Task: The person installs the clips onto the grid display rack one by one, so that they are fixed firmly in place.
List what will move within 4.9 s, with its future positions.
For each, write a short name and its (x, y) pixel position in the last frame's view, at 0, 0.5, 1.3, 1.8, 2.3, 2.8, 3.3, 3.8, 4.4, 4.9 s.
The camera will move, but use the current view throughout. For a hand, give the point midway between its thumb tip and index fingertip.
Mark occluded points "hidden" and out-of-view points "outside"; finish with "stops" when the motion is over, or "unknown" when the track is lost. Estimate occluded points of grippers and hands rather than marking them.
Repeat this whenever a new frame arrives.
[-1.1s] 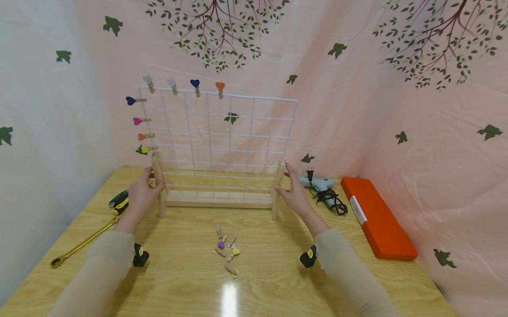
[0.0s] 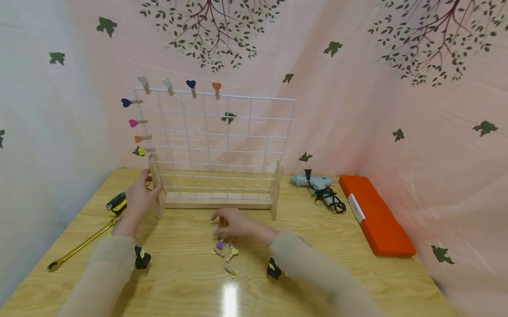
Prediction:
white heart wooden clip: (217, 232) (217, 230) (246, 148) (244, 91) stops
purple heart wooden clip: (220, 244) (220, 244) (220, 244) (220, 244) (220, 244) (220, 244) (220, 244) (221, 244) (224, 233) (244, 172)
right hand: (213, 227) (215, 230) (245, 145) (245, 84) (236, 88) (238, 126) (236, 222) (219, 244) (223, 232) (240, 171)

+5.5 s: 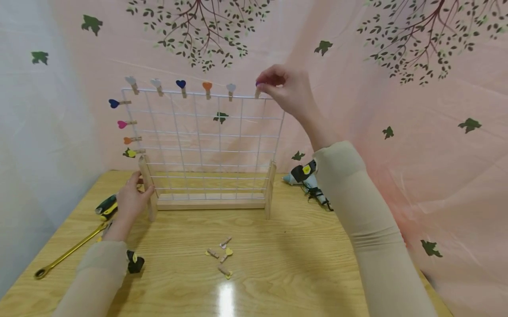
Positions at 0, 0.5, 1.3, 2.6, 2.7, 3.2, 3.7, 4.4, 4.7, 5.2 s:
white heart wooden clip: (225, 243) (225, 243) (225, 243) (228, 241) (230, 239) (242, 188) (280, 107) (279, 89) (277, 96) (277, 95)
right hand: (259, 84) (253, 89) (235, 174) (229, 244) (231, 240) (239, 191) (274, 105) (278, 81) (275, 89) (266, 108)

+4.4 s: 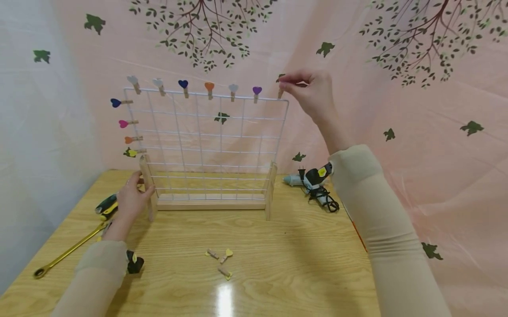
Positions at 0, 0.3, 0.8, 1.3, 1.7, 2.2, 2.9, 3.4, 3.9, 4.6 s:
yellow heart wooden clip: (226, 255) (226, 255) (226, 255) (226, 255) (226, 255) (227, 255) (272, 162) (294, 119) (289, 113) (290, 114)
right hand: (281, 82) (277, 90) (269, 109) (232, 223) (227, 251) (229, 253) (274, 163) (300, 119) (295, 113) (270, 158)

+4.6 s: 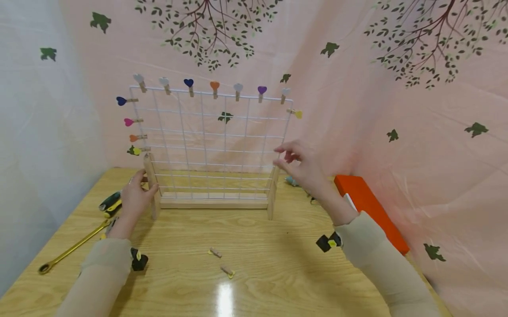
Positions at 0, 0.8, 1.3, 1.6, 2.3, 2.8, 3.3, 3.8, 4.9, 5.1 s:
yellow heart wooden clip: (228, 271) (228, 271) (229, 268) (235, 255) (284, 159) (294, 133) (289, 132) stops
right hand: (275, 158) (225, 271) (229, 270) (235, 256) (288, 157) (298, 132) (293, 131) (280, 158) (212, 254) (215, 253)

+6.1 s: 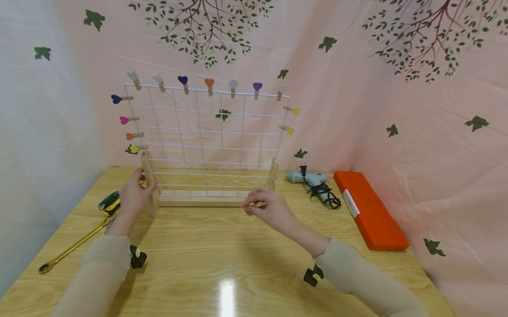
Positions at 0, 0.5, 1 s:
yellow heart wooden clip: (247, 208) (286, 162) (290, 147)
right hand: (244, 208) (284, 162) (291, 147)

